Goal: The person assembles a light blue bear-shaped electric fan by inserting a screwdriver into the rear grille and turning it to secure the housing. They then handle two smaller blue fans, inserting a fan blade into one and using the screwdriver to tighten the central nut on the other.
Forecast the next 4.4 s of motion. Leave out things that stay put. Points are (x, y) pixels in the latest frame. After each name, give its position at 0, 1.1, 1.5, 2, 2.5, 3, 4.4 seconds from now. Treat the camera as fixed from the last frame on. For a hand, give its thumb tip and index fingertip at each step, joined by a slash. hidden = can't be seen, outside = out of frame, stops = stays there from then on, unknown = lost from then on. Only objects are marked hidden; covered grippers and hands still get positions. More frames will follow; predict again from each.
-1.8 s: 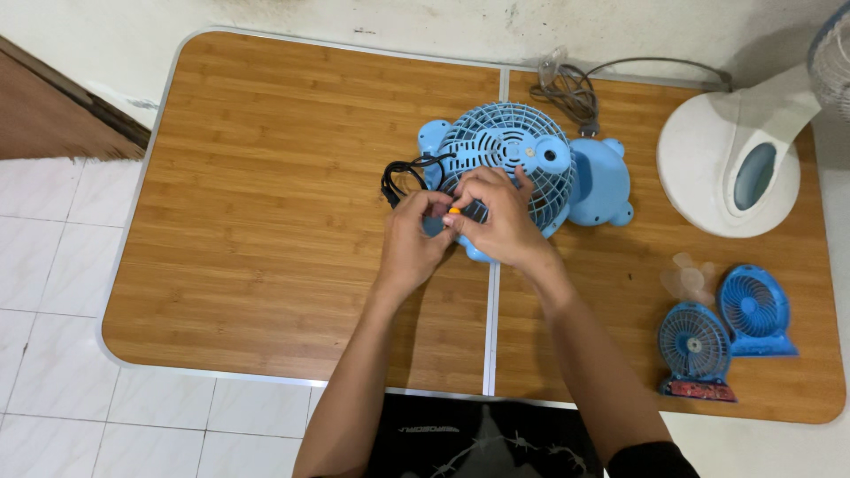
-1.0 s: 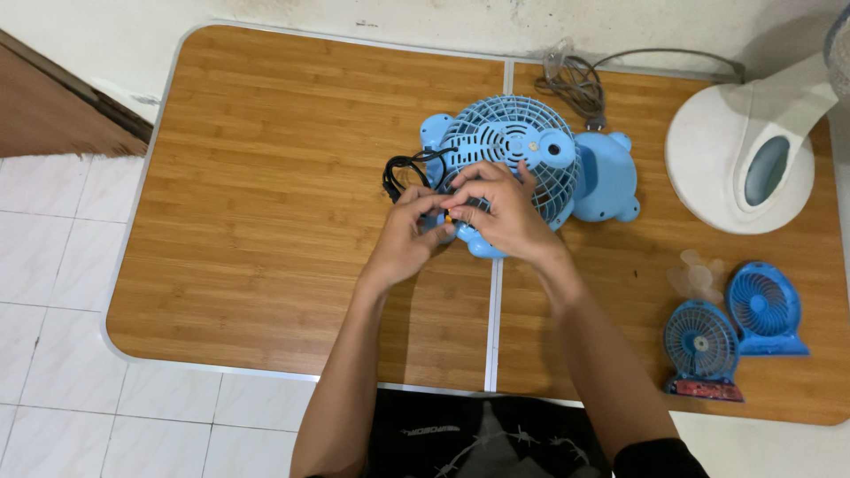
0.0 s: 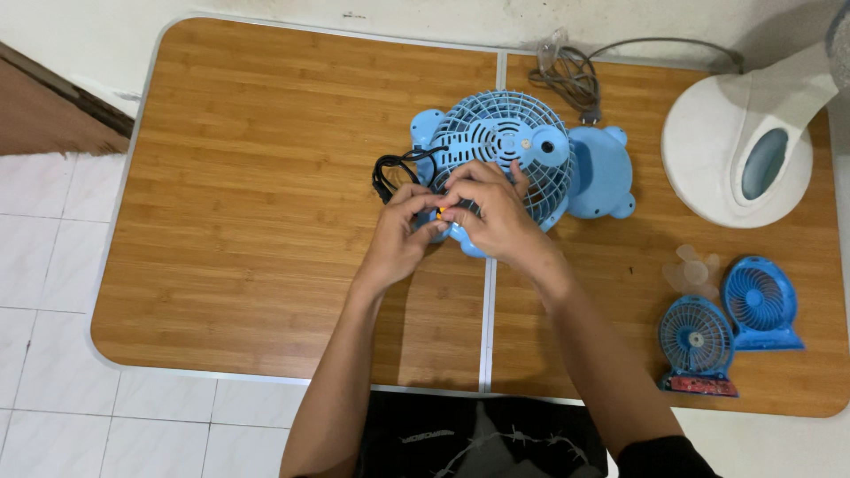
black and orange screwdriver: (441, 212) (448, 222) (447, 211) (446, 215) (446, 218) (447, 215) (459, 196)
left hand: (448, 226)/(451, 202) (458, 239)/(453, 206) (458, 225)/(448, 210) (455, 237)/(449, 209) (456, 230)/(449, 212) (457, 234)/(452, 208) (466, 218)/(461, 211)
right hand: (444, 215)/(446, 211) (451, 218)/(453, 217) (443, 216)/(449, 210) (446, 223)/(454, 216) (452, 216)/(446, 215) (446, 216)/(456, 212) (499, 217)/(505, 197)

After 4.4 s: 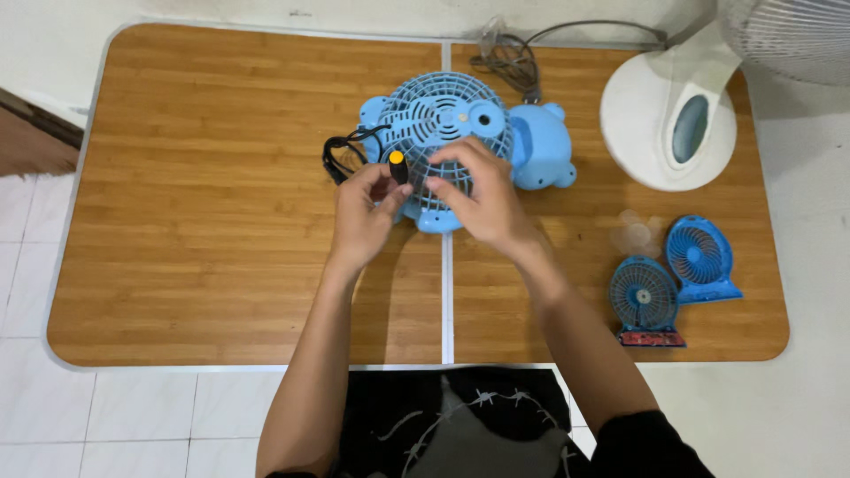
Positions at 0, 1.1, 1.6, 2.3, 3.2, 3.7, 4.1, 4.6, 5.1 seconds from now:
black and orange screwdriver: (398, 169) (575, 183) (573, 159) (486, 163) (448, 177) (448, 195) (445, 205) stops
small dark screw: hidden hidden (582, 204) (506, 203) (460, 209) hidden hidden hidden hidden
left hand: (407, 190)/(402, 183) (581, 200)/(582, 193) (584, 174)/(581, 166) (498, 181)/(499, 166) (461, 195)/(452, 191) (446, 211)/(445, 193) (443, 217)/(447, 203) stops
right hand: (432, 182)/(436, 162) (602, 224)/(611, 221) (578, 214)/(607, 212) (507, 215)/(537, 200) (461, 214)/(478, 199) (449, 217)/(460, 208) (446, 220)/(455, 216) (453, 218)/(462, 214) (458, 209)/(451, 188)

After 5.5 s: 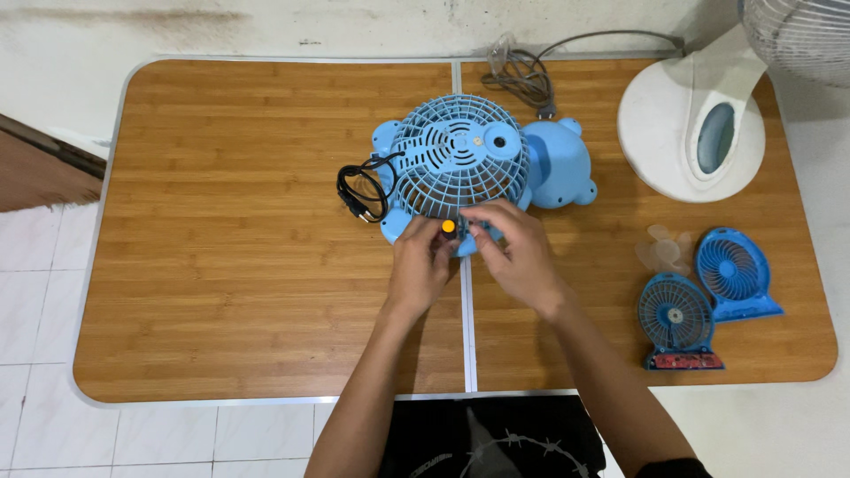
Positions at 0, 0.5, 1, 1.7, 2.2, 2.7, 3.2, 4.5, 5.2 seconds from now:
light blue bear-shaped fan: (461, 161) (461, 161) (462, 163) (466, 163) (463, 163) (464, 181) (475, 185) stops
black and orange screwdriver: (450, 230) (438, 222) (371, 192) (348, 193) (347, 193) (344, 196) (355, 201) (401, 210) (383, 199)
left hand: (453, 242)/(451, 231) (448, 233)/(444, 219) (390, 197)/(388, 188) (361, 193)/(365, 192) (361, 195)/(365, 190) (359, 196)/(363, 193) (375, 202)/(373, 203) (403, 221)/(401, 205) (394, 208)/(387, 206)
right hand: (474, 231)/(463, 210) (480, 232)/(474, 216) (458, 218)/(468, 178) (423, 222)/(462, 150) (437, 218)/(458, 150) (481, 229)/(468, 171) (516, 229)/(491, 180) (425, 193)/(411, 175) (430, 160)/(420, 151)

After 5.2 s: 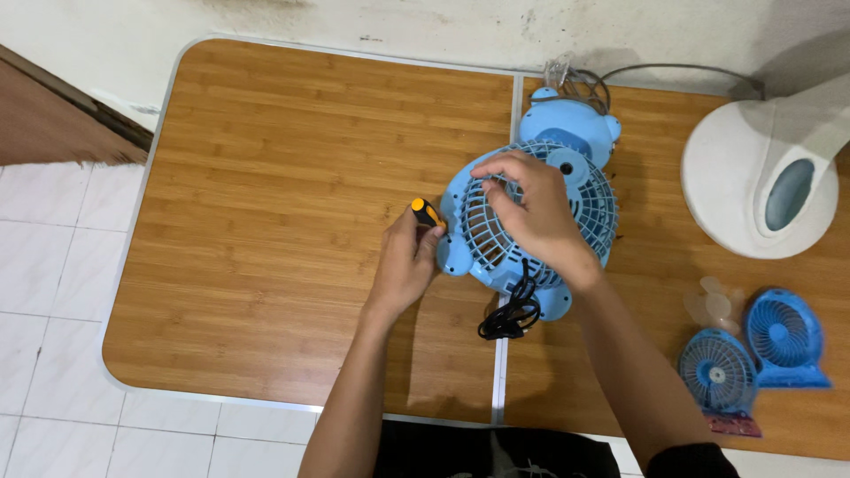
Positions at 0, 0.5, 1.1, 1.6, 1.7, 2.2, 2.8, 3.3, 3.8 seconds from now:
light blue bear-shaped fan: (534, 212) (538, 202) (538, 204) (538, 211) (540, 215) (541, 232) (542, 239) (547, 239) (548, 242)
black and orange screwdriver: (429, 216) (438, 222) (446, 224) (435, 204) (433, 202) (433, 204) (432, 206) (450, 221) (461, 228)
left hand: (439, 227)/(432, 223) (447, 233)/(444, 221) (449, 236)/(449, 223) (449, 215)/(443, 206) (447, 210)/(442, 201) (445, 213)/(443, 205) (444, 217)/(441, 207) (459, 234)/(454, 224) (462, 244)/(460, 230)
right hand: (488, 186)/(479, 175) (479, 187)/(473, 178) (480, 189)/(475, 180) (480, 192)/(481, 176) (484, 200)/(483, 191) (487, 235)/(482, 225) (497, 226)/(487, 216) (495, 222)/(485, 215) (473, 217)/(460, 204)

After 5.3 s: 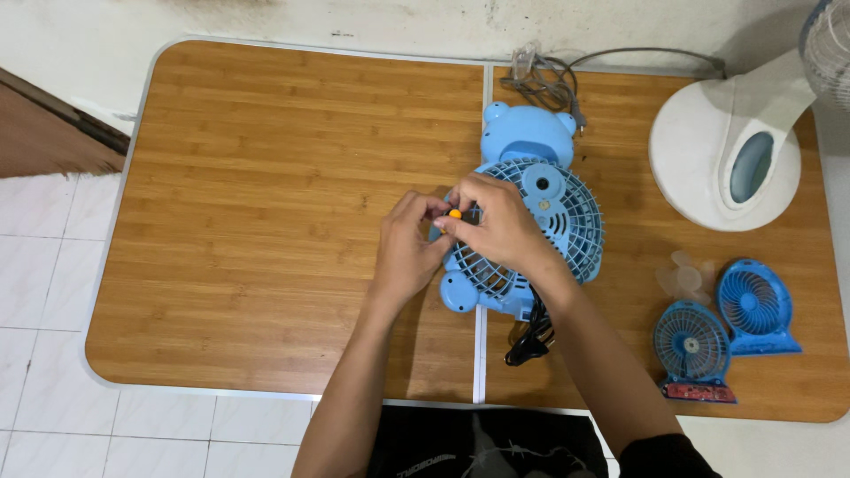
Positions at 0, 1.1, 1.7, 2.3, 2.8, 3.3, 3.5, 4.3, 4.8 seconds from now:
right hand: (436, 223)/(464, 211) (442, 219)/(454, 205) (448, 213)/(441, 208) (448, 218)/(441, 206) (448, 222)/(456, 215) (448, 218)/(441, 209) (449, 218)/(452, 212) (451, 218)/(450, 209) (444, 221)/(457, 206)

